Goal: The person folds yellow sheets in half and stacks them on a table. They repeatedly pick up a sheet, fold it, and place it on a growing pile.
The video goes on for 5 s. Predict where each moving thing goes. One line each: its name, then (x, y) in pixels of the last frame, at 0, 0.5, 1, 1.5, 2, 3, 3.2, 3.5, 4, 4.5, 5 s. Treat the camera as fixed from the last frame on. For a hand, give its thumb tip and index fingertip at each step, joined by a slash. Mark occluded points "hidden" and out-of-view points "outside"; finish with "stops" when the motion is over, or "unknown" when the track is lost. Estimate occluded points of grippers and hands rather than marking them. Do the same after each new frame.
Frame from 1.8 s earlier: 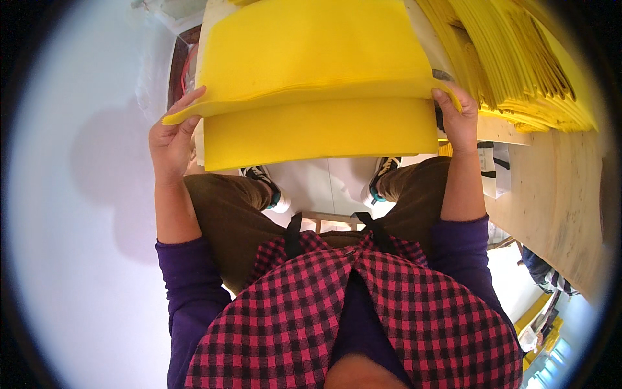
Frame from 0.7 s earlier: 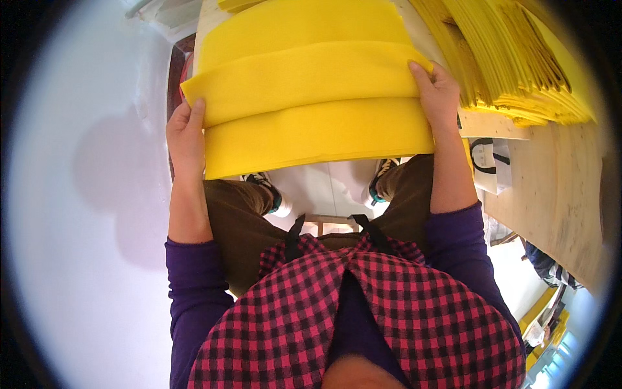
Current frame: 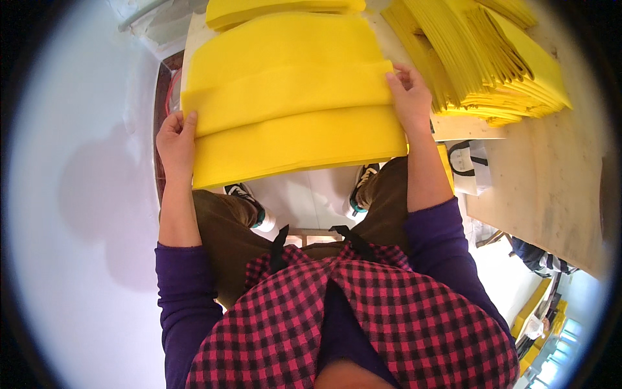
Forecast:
left hand: (192, 113)/(194, 115) (191, 113)/(192, 116) (195, 111)/(192, 114) (195, 110)/(193, 109) (217, 123)/(209, 92) (272, 117)/(263, 87) (263, 115)/(249, 87) (230, 113)/(206, 89) (316, 96)/(306, 68) (246, 96)/(229, 73) (246, 96)/(231, 72)
right hand: (388, 74)/(394, 70) (311, 124)/(321, 82) (288, 129)/(297, 81) (312, 106)/(331, 71) unknown

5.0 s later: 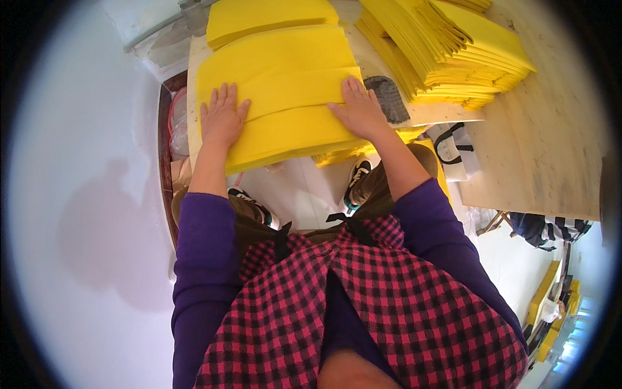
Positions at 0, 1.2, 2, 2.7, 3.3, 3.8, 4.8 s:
bunch of yellow sheets: (280, 76) (279, 74) (281, 79) (282, 80) (281, 80) (284, 88) (290, 88)
left hand: (246, 102)/(232, 83) (225, 105)/(228, 98) (194, 105)/(201, 106) (205, 82)/(209, 79) (209, 71)/(210, 66) (204, 90)/(206, 86) (276, 65)/(275, 54)
right hand: (330, 104)/(348, 80) (362, 74)/(357, 76) (368, 81)/(361, 83) (355, 60)/(354, 65) (346, 47)/(347, 46) (358, 60)/(356, 58) (360, 65)/(361, 67)

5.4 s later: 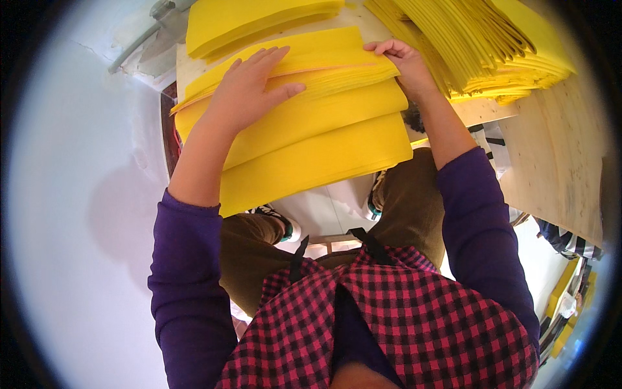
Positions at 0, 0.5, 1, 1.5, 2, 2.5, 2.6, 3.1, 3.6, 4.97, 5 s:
left hand: (297, 87)/(282, 49) (309, 95)/(293, 65) (298, 68)/(282, 51) (297, 92)/(280, 68) (296, 95)/(282, 69) (302, 96)/(286, 71) (303, 97)/(287, 73) (278, 85)/(268, 68) (276, 104)/(265, 77) (207, 110)/(175, 104) (212, 104)/(180, 96)
right hand: (376, 52)/(375, 53) (375, 55)/(373, 51) (373, 55)/(371, 50) (374, 54)/(372, 52) (393, 46)/(383, 40) (296, 69)/(295, 53) (290, 73)/(291, 55) (287, 88)/(292, 63) (262, 108)/(268, 71) unknown

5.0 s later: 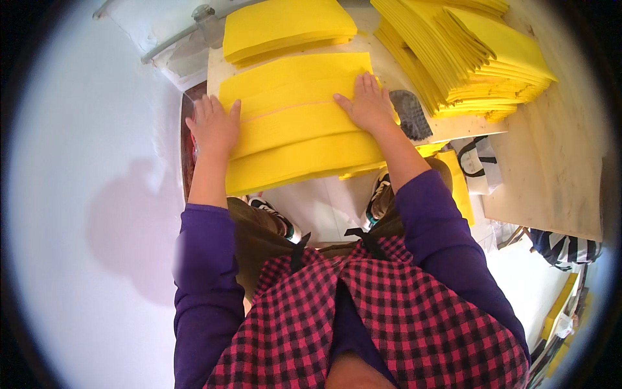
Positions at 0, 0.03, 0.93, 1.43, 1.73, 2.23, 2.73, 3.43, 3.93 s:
bunch of yellow sheets: (303, 112) (303, 111) (304, 107) (307, 111) (306, 109) (296, 103) (302, 116) (507, 3) (502, 39)
left hand: (237, 105)/(209, 95) (243, 100)/(215, 89) (220, 128)/(205, 117) (211, 140)/(195, 124) (218, 127)/(200, 110) (209, 124)/(209, 114) (122, 150)/(121, 126) outside (437, 19)/(465, 26)

